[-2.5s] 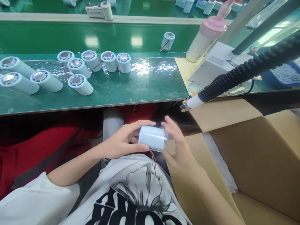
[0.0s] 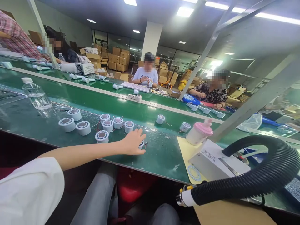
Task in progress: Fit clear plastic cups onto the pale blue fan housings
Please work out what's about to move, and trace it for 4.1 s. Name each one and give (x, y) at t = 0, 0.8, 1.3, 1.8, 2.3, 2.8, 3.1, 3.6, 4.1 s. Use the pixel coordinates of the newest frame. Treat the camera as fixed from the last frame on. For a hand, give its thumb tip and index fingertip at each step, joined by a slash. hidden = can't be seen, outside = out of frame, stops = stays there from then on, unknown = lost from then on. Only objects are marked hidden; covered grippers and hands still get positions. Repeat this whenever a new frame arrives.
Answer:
pale blue fan housing: (141, 144) (131, 212) (140, 208) (144, 219) (148, 221) outside outside outside outside
clear plastic cup: hidden (151, 222) (155, 218) (151, 224) outside outside outside outside outside
left hand: (144, 151)/(144, 140) (144, 199)/(140, 212) (147, 214)/(149, 208) outside/(156, 213) outside/(156, 205) outside/(158, 213) outside/(157, 214) outside/(157, 215) outside/(158, 219)

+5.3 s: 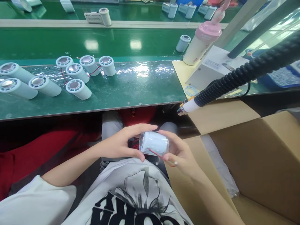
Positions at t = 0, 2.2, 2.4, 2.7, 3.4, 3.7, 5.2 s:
pale blue fan housing: (154, 144) (138, 32) stops
clear plastic cup: (158, 144) (138, 35) stops
pale blue fan housing: (107, 66) (111, 80) (118, 87) (126, 129) (135, 131) (139, 135) (140, 143)
clear plastic cup: hidden hidden (178, 135) (151, 127) (150, 133) (150, 136) (152, 142)
left hand: (145, 159)/(157, 128) (122, 89)/(117, 77) (126, 88)/(123, 88) (133, 109)/(139, 129) (146, 137)/(146, 127) (144, 149)/(149, 125) (140, 159)/(150, 127)

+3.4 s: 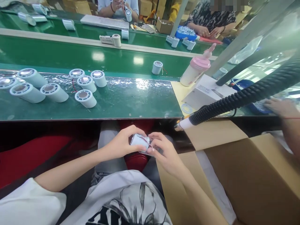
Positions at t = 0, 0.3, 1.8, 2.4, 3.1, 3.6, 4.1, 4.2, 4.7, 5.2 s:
pale blue fan housing: (139, 142) (143, 147) (145, 154) (145, 154) (143, 153) (145, 156) (147, 159) (146, 159) (145, 164) (145, 165)
clear plastic cup: (150, 146) (150, 148) (152, 155) (151, 155) (154, 156) (155, 159) (154, 161) (153, 161) (152, 165) (151, 166)
left hand: (146, 150)/(146, 139) (144, 161)/(149, 137) (140, 171)/(151, 140) (140, 171)/(151, 141) (138, 170)/(148, 138) (138, 178)/(149, 140) (139, 180)/(151, 141) (138, 180)/(150, 142) (136, 183)/(150, 147) (136, 186)/(151, 149)
right hand: (148, 148)/(150, 153) (157, 141)/(159, 151) (154, 163)/(154, 145) (156, 151)/(154, 147) (158, 163)/(158, 147) (159, 170)/(158, 149) (156, 177)/(156, 150) (153, 180)/(155, 150) (151, 187)/(156, 157) (156, 178)/(155, 154)

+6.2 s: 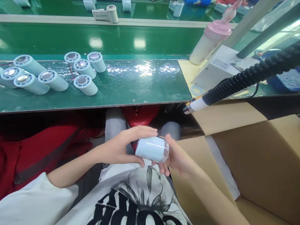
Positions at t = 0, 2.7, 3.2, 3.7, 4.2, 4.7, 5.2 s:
pale blue fan housing: (150, 149) (142, 33) stops
clear plastic cup: (157, 150) (142, 36) stops
pale blue fan housing: (97, 62) (91, 64) (108, 88) (132, 122) (141, 135) (150, 136) (152, 138)
clear plastic cup: hidden hidden hidden (196, 141) (159, 129) (156, 137) (158, 139)
left hand: (143, 168)/(158, 136) (99, 58)/(92, 55) unknown

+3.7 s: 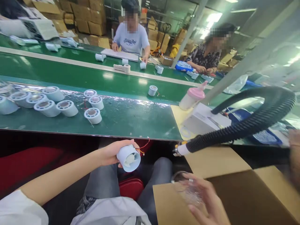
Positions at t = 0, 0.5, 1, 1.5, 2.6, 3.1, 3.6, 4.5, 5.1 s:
pale blue fan housing: (129, 158) (135, 173) (144, 177) (146, 179) (168, 159) (166, 152) (161, 163) (161, 179) (159, 183)
clear plastic cup: (187, 189) (153, 168) (150, 178) (151, 180) (169, 166) (167, 157) (174, 171) (165, 183) (163, 186)
left hand: (135, 141)/(138, 150) (140, 173)/(144, 168) (142, 192)/(152, 166) (141, 194)/(151, 162) (170, 158)/(170, 144) (168, 150)/(167, 138) (156, 172)/(167, 162) (148, 196)/(166, 158) (144, 200)/(163, 167)
right hand: (190, 201)/(190, 183) (149, 176)/(147, 177) (155, 171)/(158, 184) (152, 197)/(153, 174) (168, 170)/(173, 163) (166, 162)/(170, 155) (179, 173)/(175, 161) (162, 199)/(169, 174) (162, 203)/(168, 177)

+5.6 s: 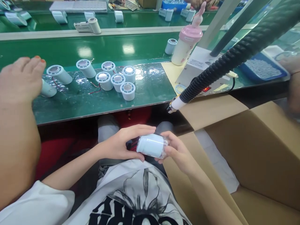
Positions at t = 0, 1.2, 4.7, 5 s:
pale blue fan housing: (150, 145) (148, 145) (134, 41) (134, 41)
clear plastic cup: (157, 147) (153, 146) (135, 44) (135, 44)
pale blue fan housing: (128, 91) (128, 91) (134, 129) (140, 136)
clear plastic cup: hidden hidden (191, 145) (155, 130)
left hand: (142, 162)/(156, 132) (144, 157)/(151, 132) (135, 113)/(140, 121) (146, 133)/(148, 133)
right hand: (162, 145)/(159, 139) (156, 162)/(159, 131) (171, 151)/(166, 135) (154, 138)/(148, 136)

